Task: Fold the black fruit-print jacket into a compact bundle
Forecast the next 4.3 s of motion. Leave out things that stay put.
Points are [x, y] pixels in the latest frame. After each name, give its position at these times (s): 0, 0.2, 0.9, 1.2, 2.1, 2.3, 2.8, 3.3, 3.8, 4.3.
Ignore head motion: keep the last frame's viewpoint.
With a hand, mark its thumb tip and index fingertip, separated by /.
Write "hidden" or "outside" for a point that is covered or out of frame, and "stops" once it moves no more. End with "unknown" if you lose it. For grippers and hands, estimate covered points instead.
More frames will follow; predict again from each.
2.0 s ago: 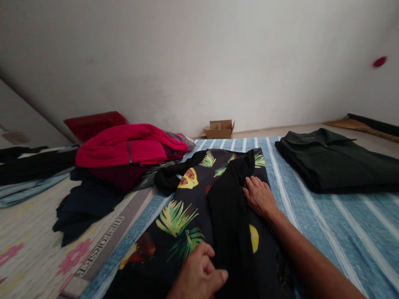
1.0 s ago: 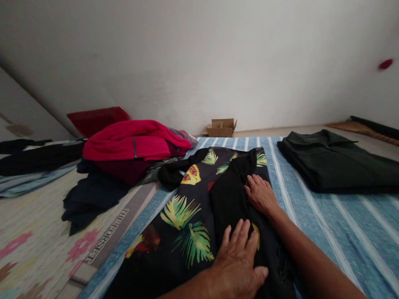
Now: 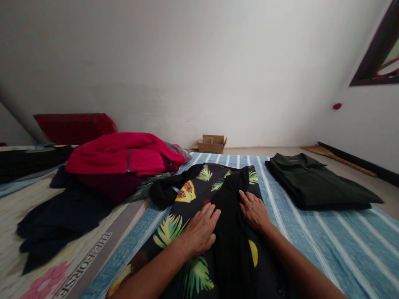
black fruit-print jacket: [212, 231] [212, 231] [215, 209] [213, 213] [217, 209] [216, 211] [222, 207] [219, 211] [214, 216] [217, 213]
left hand: [207, 239]/[220, 214] [205, 224]/[220, 210] [219, 182]/[218, 186] [229, 174]/[226, 173] [238, 212]/[230, 204] [227, 211]/[223, 206] [233, 200]/[236, 202] [238, 182]/[243, 183] [239, 185]/[242, 180] [230, 185]/[230, 185]
right hand: [241, 204]/[240, 191] [240, 203]/[237, 191] [235, 202]/[232, 193] [235, 202]/[233, 192] [234, 202]/[231, 192] [234, 202]/[231, 192] [234, 203]/[231, 192] [238, 204]/[231, 191] [239, 203]/[231, 193] [246, 190]/[243, 184]

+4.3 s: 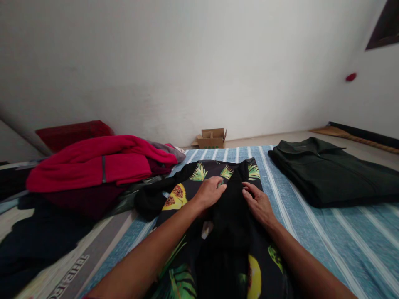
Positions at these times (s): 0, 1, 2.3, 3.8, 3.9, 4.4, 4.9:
black fruit-print jacket: [211, 223] [205, 243] [209, 234] [210, 258] [206, 252] stops
left hand: [225, 186]/[226, 186] [213, 283]/[215, 268] outside/[217, 273] outside outside outside [235, 267]/[217, 226]
right hand: [244, 191]/[241, 184] [241, 197]/[239, 192] [239, 174]/[236, 170] [225, 216]/[228, 210] [216, 227]/[219, 209] [215, 228]/[223, 202] [219, 228]/[222, 205]

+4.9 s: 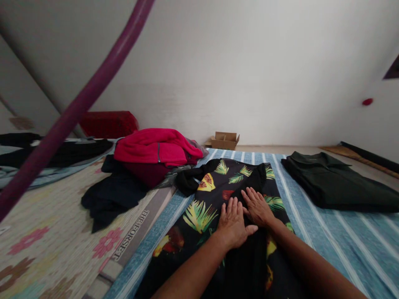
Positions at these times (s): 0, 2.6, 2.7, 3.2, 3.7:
black fruit-print jacket: [228, 221] [231, 203] [231, 202] [230, 200] [229, 199]
right hand: [240, 207]/[242, 192] [202, 169]/[198, 169] [202, 171]/[199, 171] [210, 169]/[211, 170] [210, 171]/[212, 173]

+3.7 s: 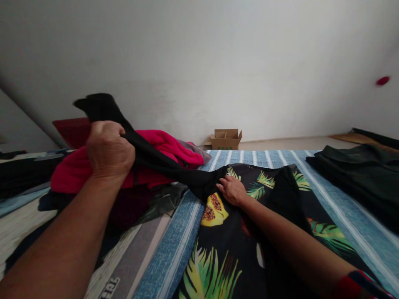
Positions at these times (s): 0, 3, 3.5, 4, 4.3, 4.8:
black fruit-print jacket: [256, 234] [261, 231] [272, 237] [278, 250] [285, 253] outside
right hand: [217, 185]/[221, 187] [232, 161]/[234, 163] [241, 161]/[243, 161] [247, 167]/[248, 166] [252, 168]/[249, 167] [231, 220]/[227, 198]

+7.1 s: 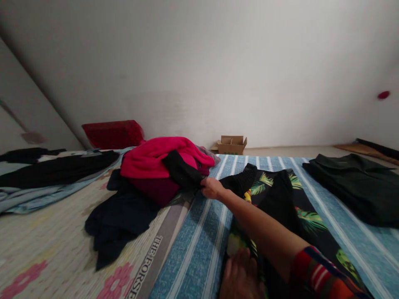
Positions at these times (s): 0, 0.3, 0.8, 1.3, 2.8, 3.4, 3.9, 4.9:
black fruit-print jacket: [277, 231] [281, 243] [280, 237] [280, 236] [281, 235] [283, 230] [283, 231] [280, 213]
right hand: [198, 187]/[201, 187] [285, 160]/[284, 161] [313, 191]/[306, 190] [298, 193]/[297, 192] [349, 226]/[346, 233] [362, 218]/[351, 211] [375, 205]/[364, 200] [273, 176]/[276, 177]

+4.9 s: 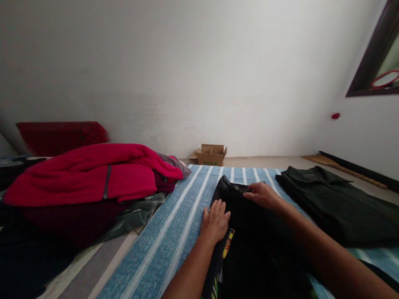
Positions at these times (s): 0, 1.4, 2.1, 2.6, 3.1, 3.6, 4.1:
black fruit-print jacket: [252, 245] [248, 244] [244, 243] [246, 245] [246, 247] [249, 249] [245, 257]
left hand: [228, 212]/[225, 203] [228, 200]/[222, 191] [229, 192]/[227, 183] [230, 192]/[227, 184] [228, 190]/[226, 182] [229, 190]/[227, 183] [217, 192]/[222, 185]
right hand: [246, 196]/[249, 197] [221, 184]/[224, 182] [230, 190]/[228, 189] [232, 189]/[230, 187] [233, 189]/[232, 188] [230, 195]/[230, 194] [224, 214]/[229, 215]

